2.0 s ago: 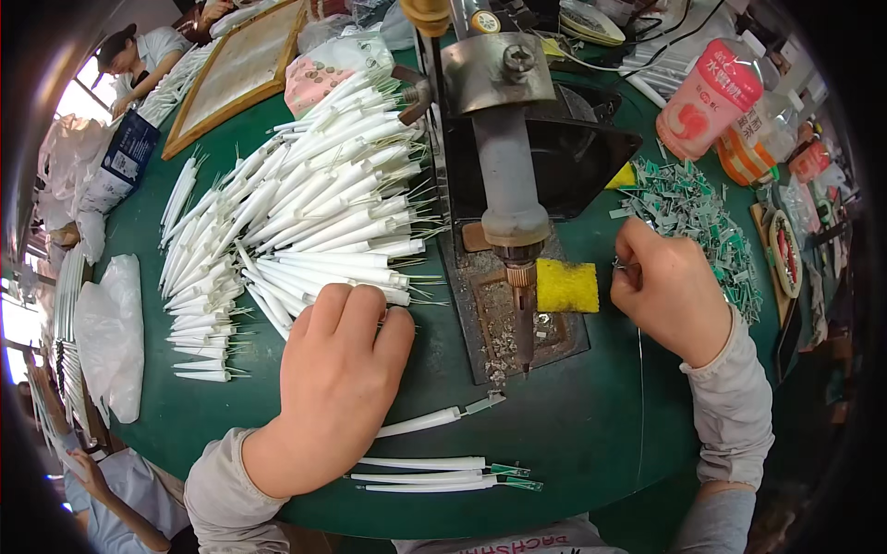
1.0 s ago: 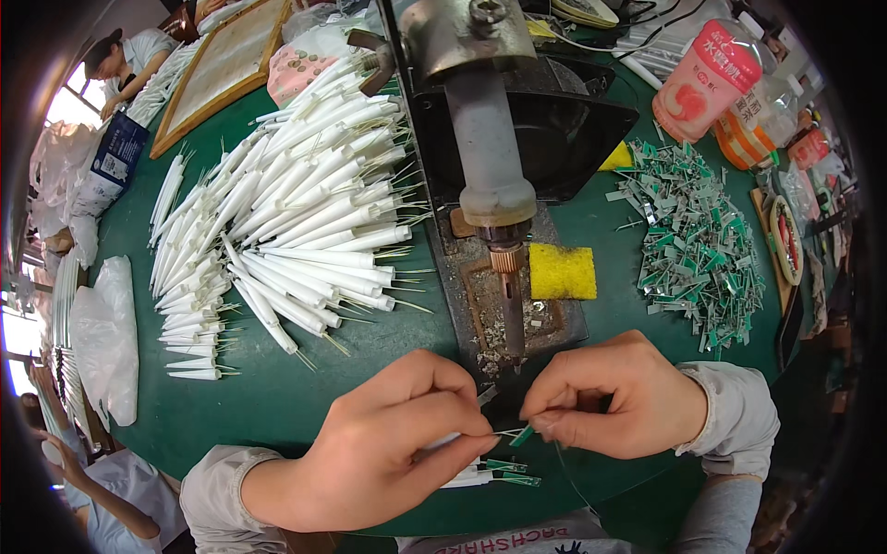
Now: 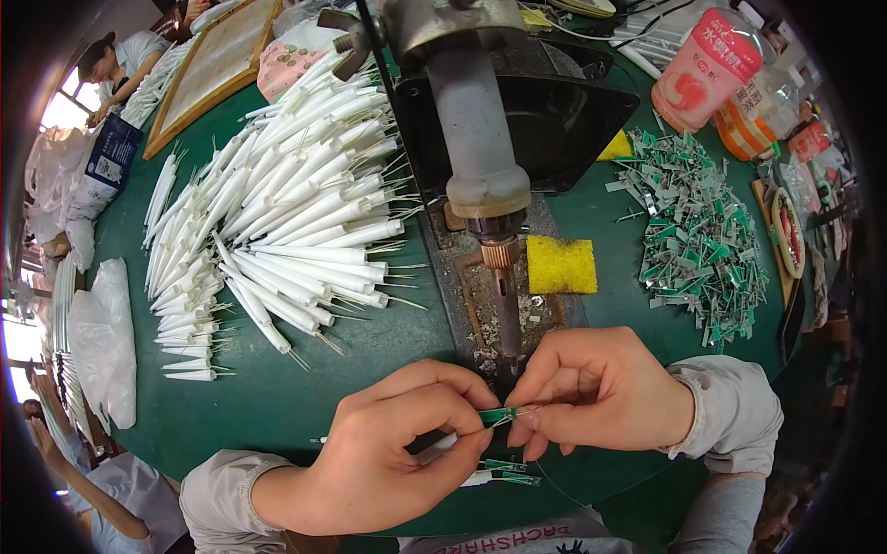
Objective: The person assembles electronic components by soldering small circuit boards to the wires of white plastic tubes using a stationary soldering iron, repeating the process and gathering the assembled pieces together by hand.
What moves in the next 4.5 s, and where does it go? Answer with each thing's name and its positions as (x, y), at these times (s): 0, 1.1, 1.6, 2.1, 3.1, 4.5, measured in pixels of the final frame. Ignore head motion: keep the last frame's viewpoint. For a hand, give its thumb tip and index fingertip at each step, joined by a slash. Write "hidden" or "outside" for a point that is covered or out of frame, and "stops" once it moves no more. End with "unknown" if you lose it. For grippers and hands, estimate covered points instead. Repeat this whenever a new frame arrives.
thin solder wire: (542, 468) (542, 467) (549, 448) (556, 436) (558, 437) (643, 414)
white plastic tube with wires: (438, 446) (435, 445) (430, 412) (431, 407) (425, 373) (412, 419)
small green circuit board: (498, 415) (497, 419) (506, 376) (513, 365) (496, 356) (473, 398)
left hand: (478, 441)/(475, 435) (474, 441)/(473, 436) (477, 402)/(479, 399) (484, 394)/(482, 392) (471, 382)/(466, 379) (379, 341)/(394, 311)
right hand: (530, 421)/(521, 407) (523, 431)/(525, 413) (547, 390)/(555, 370) (546, 384)/(572, 371) (546, 386)/(569, 372) (616, 324)/(626, 309)

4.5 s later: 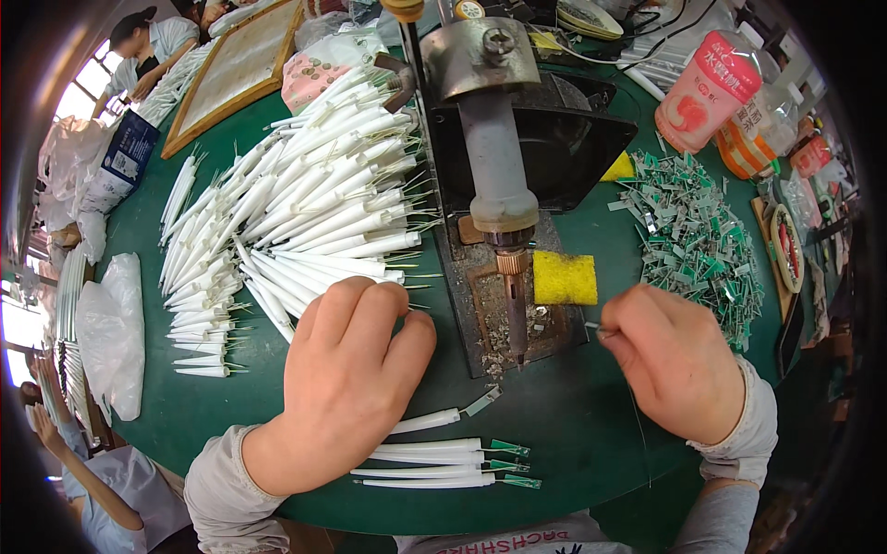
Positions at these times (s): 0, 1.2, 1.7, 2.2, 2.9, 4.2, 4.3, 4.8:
thin solder wire: (639, 420) (566, 466) (565, 466) (559, 464) (558, 458) (553, 441) (553, 441) (614, 478)
white plastic tube with wires: hidden (439, 430) (448, 435) (448, 436) (448, 425) (438, 376) (437, 376) (420, 381)
small green circuit board: (596, 327) (513, 418) (513, 415) (510, 415) (513, 409) (513, 370) (512, 370) (485, 378)
left hand: (394, 347)/(411, 320) (479, 441)/(488, 429) (485, 440)/(489, 427) (487, 437)/(485, 426) (488, 426)/(489, 421) (485, 390)/(487, 385) (484, 390)/(486, 385) (457, 396)/(457, 397)
right hand: (615, 336)/(624, 323) (542, 429)/(546, 410) (540, 415)/(531, 402) (537, 417)/(532, 404) (540, 412)/(535, 397) (546, 383)/(565, 368) (543, 384)/(561, 368) (557, 400)/(578, 381)

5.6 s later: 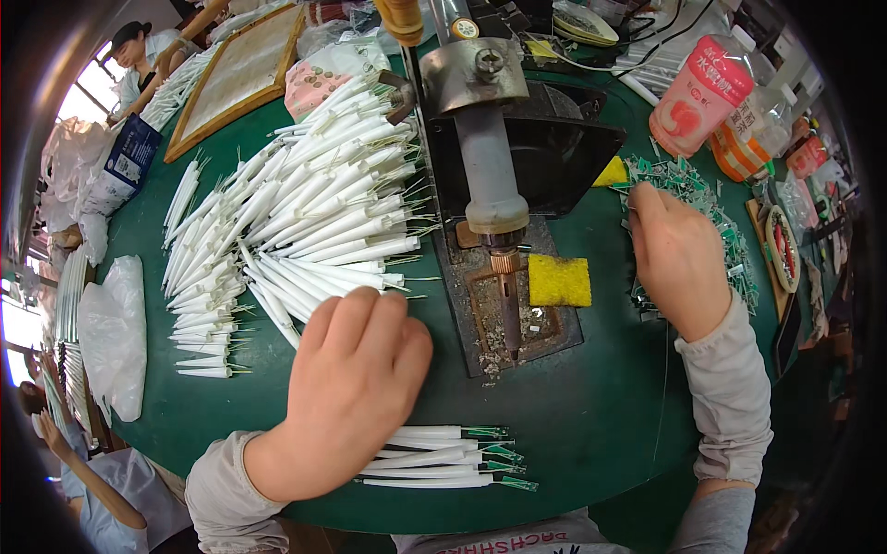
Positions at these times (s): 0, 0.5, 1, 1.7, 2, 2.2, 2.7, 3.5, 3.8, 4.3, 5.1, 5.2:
thin solder wire: (665, 374) (614, 442) (557, 465) (547, 463) (544, 455) (546, 447) (561, 438) (556, 432) (551, 435) (626, 421) (647, 396) (646, 396)
white plastic tube with wires: hidden (378, 343) (445, 443) (441, 440) (438, 429) (437, 417) (426, 396) hidden hidden (411, 397) (401, 424) (401, 424)
small green circuit board: hidden (552, 368) (513, 445) (504, 421) (506, 413) (508, 401) (507, 371) (509, 360) (514, 362) (481, 387) (487, 411) (487, 411)
left hand: (401, 364)/(412, 334) (443, 432)/(452, 427) (475, 446)/(486, 433) (485, 443)/(483, 434) (481, 430)/(484, 424) (482, 420)/(484, 411) (487, 392)/(484, 387) (485, 381)/(483, 377) (486, 380)/(481, 379) (460, 398)/(455, 399) (378, 332)/(392, 310) (371, 323)/(379, 298)
right hand: (643, 221)/(644, 218) (587, 375)/(585, 358) (543, 438)/(534, 423) (528, 426)/(531, 412) (529, 417)/(532, 403) (533, 407)/(534, 389) (539, 393)/(563, 383) (537, 382)/(563, 374) (534, 382)/(557, 370) (594, 313)/(605, 303) (646, 232)/(647, 226) (644, 233)/(650, 230)

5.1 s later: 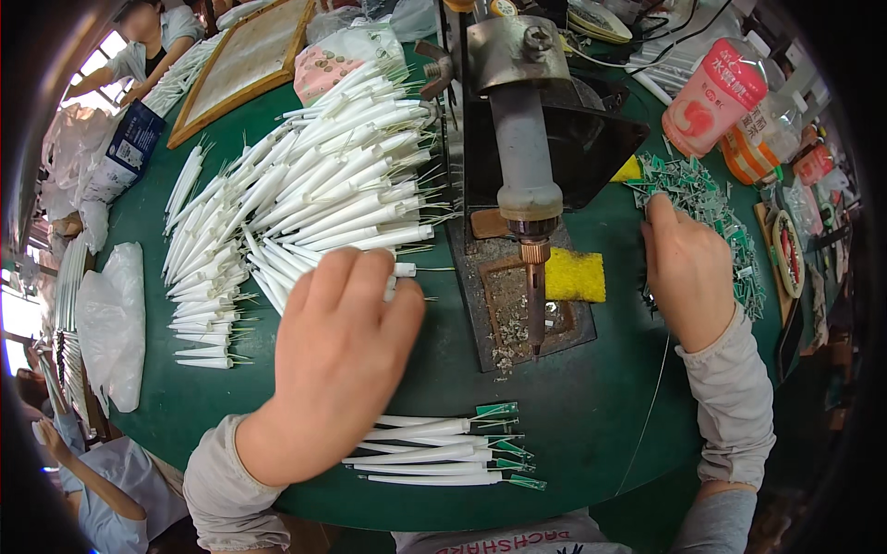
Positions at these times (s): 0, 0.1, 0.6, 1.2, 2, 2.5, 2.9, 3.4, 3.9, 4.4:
thin solder wire: (656, 395) (655, 395) (645, 429) (612, 451) (555, 467) (553, 470) (556, 470) (557, 457) (566, 440) (569, 434)
white plastic tube with wires: hidden hidden hidden hidden (449, 440) (452, 435) (451, 432) (452, 409) (458, 401) (458, 395)
small green circuit board: hidden hidden hidden (559, 403) (521, 429) (518, 413) (517, 412) (524, 386) (528, 374) (531, 364)
left hand: (387, 324)/(403, 301) (380, 314)/(390, 288) (360, 306)/(380, 282) (415, 351)/(423, 332) (488, 447)/(497, 436) (494, 435)/(494, 429) (493, 432)/(494, 432) (492, 407)/(495, 404) (497, 399)/(501, 390) (501, 388)/(502, 382)
right hand: (659, 229)/(660, 224) (657, 230)/(664, 228) (624, 335)/(637, 318) (582, 406)/(580, 398) (546, 435)/(540, 421) (545, 411)/(538, 402) (542, 413)/(535, 404) (553, 392)/(547, 371) (553, 381)/(554, 359) (558, 372)/(553, 353)

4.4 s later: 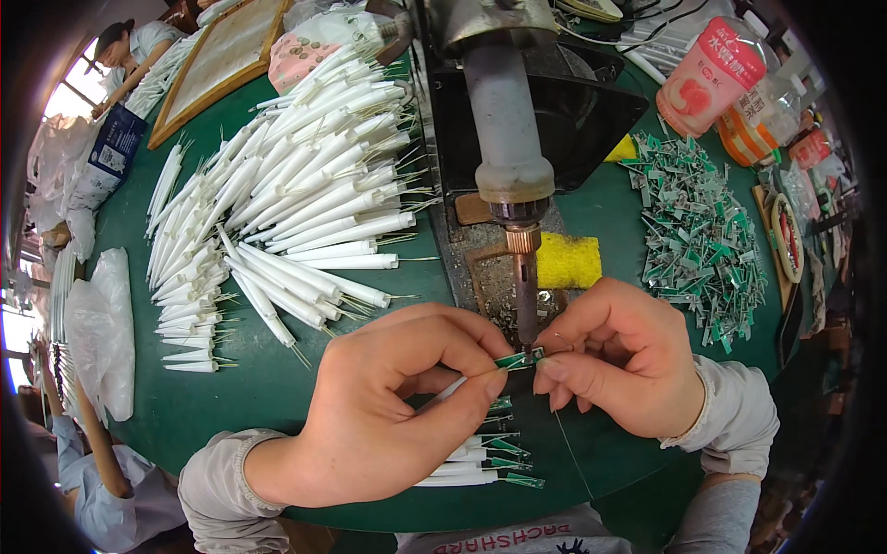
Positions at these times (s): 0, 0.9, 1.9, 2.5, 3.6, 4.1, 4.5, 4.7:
thin solder wire: (563, 432) (554, 432) (555, 432) (551, 434) hidden (694, 415) (690, 415) (689, 409)
white tube with circuit board: (452, 479) (452, 479) (452, 479) (452, 479) (452, 479) (460, 510) (440, 505) (440, 505)
white plastic tube with wires: (443, 393) (437, 395) (438, 366) (438, 360) (412, 417) (373, 422) (399, 436) (399, 436)
small green circuit board: (520, 359) (510, 363) (514, 358) (516, 348) (476, 403) (493, 454) stops
left hand: (489, 385)/(490, 379) (480, 384)/(484, 383) (490, 382)/(487, 370) (490, 369)/(485, 360) (447, 414)/(447, 411) (463, 460)/(461, 454) (319, 327)/(324, 298) (326, 325)/(326, 305)

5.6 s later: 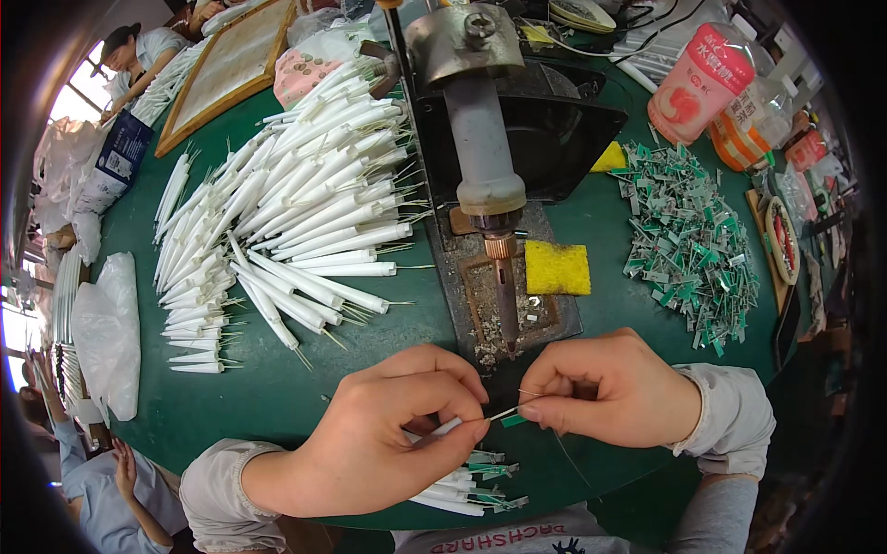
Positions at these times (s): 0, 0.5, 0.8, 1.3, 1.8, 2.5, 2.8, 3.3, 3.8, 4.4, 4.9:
thin solder wire: (564, 450) (559, 443) (546, 449) (544, 446) (562, 435) (557, 433) (554, 433) (632, 447) (666, 375) (638, 409) (615, 462)
white plastic tube with wires: (441, 429) (444, 424) (447, 423) (446, 422) (449, 383) (428, 360) (406, 454) (428, 397) (420, 395) (410, 393) (410, 393)
small green circuit board: (514, 420) (515, 417) (503, 406) (498, 406) (505, 363) (507, 353) (516, 349) (478, 391) (479, 385) (479, 377) (479, 377)
small green circuit board: hidden hidden hidden hidden hidden hidden hidden hidden hidden (614, 333) (539, 416)
left hand: (476, 434)/(477, 422) (474, 429)/(479, 418) (482, 424)/(479, 412) (476, 424)/(480, 417) (482, 385)/(480, 375) (483, 374)/(477, 369) (485, 368)/(476, 360) (452, 398)/(449, 400) (483, 452)/(483, 448) (380, 332)/(394, 307) (410, 362)/(427, 339)
right hand: (533, 416)/(537, 403) (529, 405)/(525, 398) (528, 397)/(517, 396) (526, 401)/(515, 398) (539, 386)/(561, 375) (540, 377)/(558, 363) (540, 371)/(557, 359) (576, 349)/(592, 344) (638, 223)/(641, 210) (623, 297)/(635, 283) (552, 412)/(565, 391)

